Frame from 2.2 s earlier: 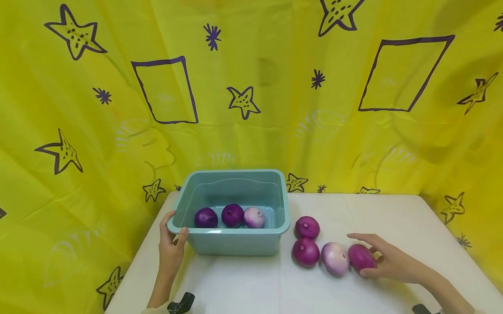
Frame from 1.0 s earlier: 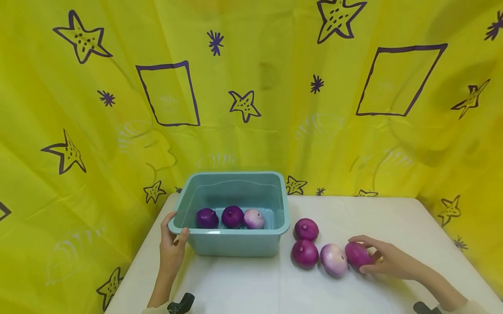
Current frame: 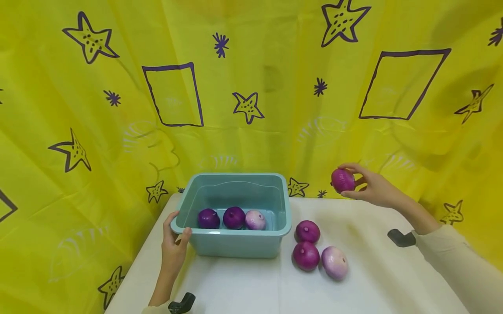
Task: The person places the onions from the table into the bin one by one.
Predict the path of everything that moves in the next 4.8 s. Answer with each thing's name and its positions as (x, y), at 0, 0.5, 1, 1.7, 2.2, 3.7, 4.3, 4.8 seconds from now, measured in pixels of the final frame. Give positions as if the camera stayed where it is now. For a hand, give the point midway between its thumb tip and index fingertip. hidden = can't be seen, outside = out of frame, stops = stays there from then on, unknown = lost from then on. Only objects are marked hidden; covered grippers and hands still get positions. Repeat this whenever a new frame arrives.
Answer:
purple onion: (343, 181) (333, 164) (319, 161) (259, 164) (236, 178) (256, 214) stops
right hand: (346, 183) (337, 166) (321, 163) (259, 166) (237, 180) (244, 181) (290, 193) (320, 213)

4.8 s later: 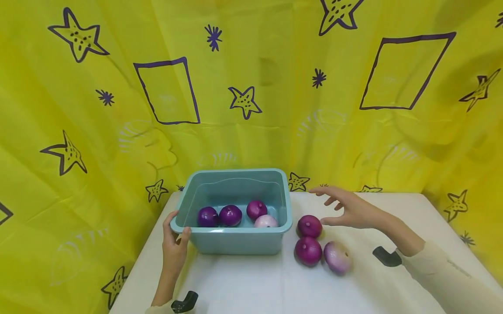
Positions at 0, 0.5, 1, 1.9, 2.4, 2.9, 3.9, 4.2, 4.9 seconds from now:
pale purple and white onion: (337, 257) (337, 257) (336, 255) (336, 246) (341, 227) (341, 182) (325, 156) (302, 154) (253, 162)
right hand: (321, 208) (336, 244) (339, 254) (339, 245) (344, 227) (345, 182) (329, 157) (305, 154) (254, 163)

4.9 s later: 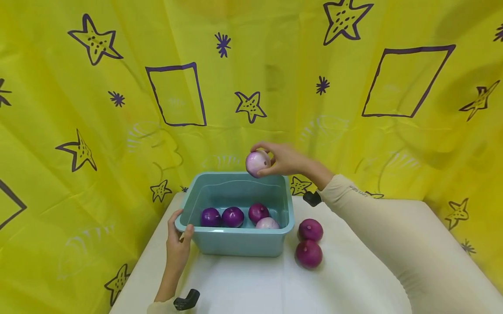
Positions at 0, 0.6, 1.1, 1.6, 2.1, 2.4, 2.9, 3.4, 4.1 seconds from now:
pale purple and white onion: (258, 164) (239, 182) (236, 188) (247, 227) stops
right hand: (258, 165) (239, 183) (236, 189) (236, 188) (247, 180) (268, 175) (304, 178) (314, 194) (317, 231)

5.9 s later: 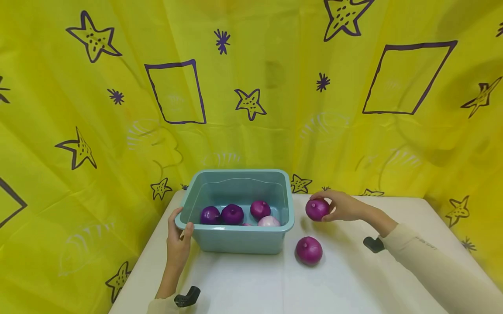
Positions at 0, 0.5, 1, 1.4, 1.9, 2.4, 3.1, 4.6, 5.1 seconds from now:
purple onion: (317, 208) (322, 175) (325, 157) (322, 156) (294, 154) (259, 163) (240, 182) (251, 216) (251, 216)
right hand: (321, 211) (327, 179) (329, 161) (326, 159) (297, 157) (263, 166) (242, 185) (247, 180) (280, 170)

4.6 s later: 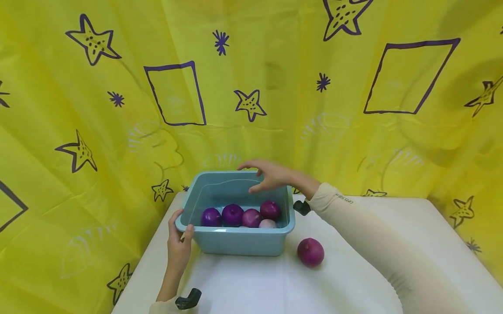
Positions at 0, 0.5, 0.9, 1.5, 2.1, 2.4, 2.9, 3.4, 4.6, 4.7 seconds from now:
purple onion: (310, 252) (310, 252) (310, 252) (310, 252) (310, 252) (310, 252) (310, 252) (309, 252) (325, 188) (326, 181)
right hand: (247, 181) (281, 171) (303, 174) (316, 198) (316, 232) (313, 244) (312, 251) (312, 250) (328, 190) (329, 184)

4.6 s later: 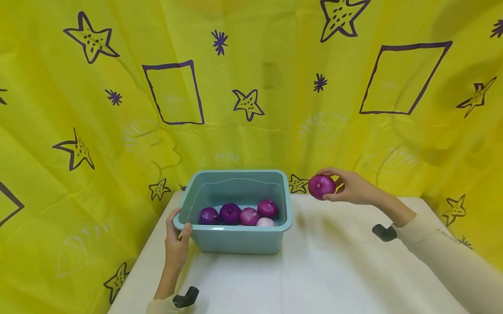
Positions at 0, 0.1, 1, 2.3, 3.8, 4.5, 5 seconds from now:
purple onion: (321, 187) (323, 180) (320, 155) (258, 164) (236, 188) (228, 195) (215, 205)
right hand: (325, 189) (325, 183) (324, 157) (260, 165) (236, 189) (236, 185) (268, 174)

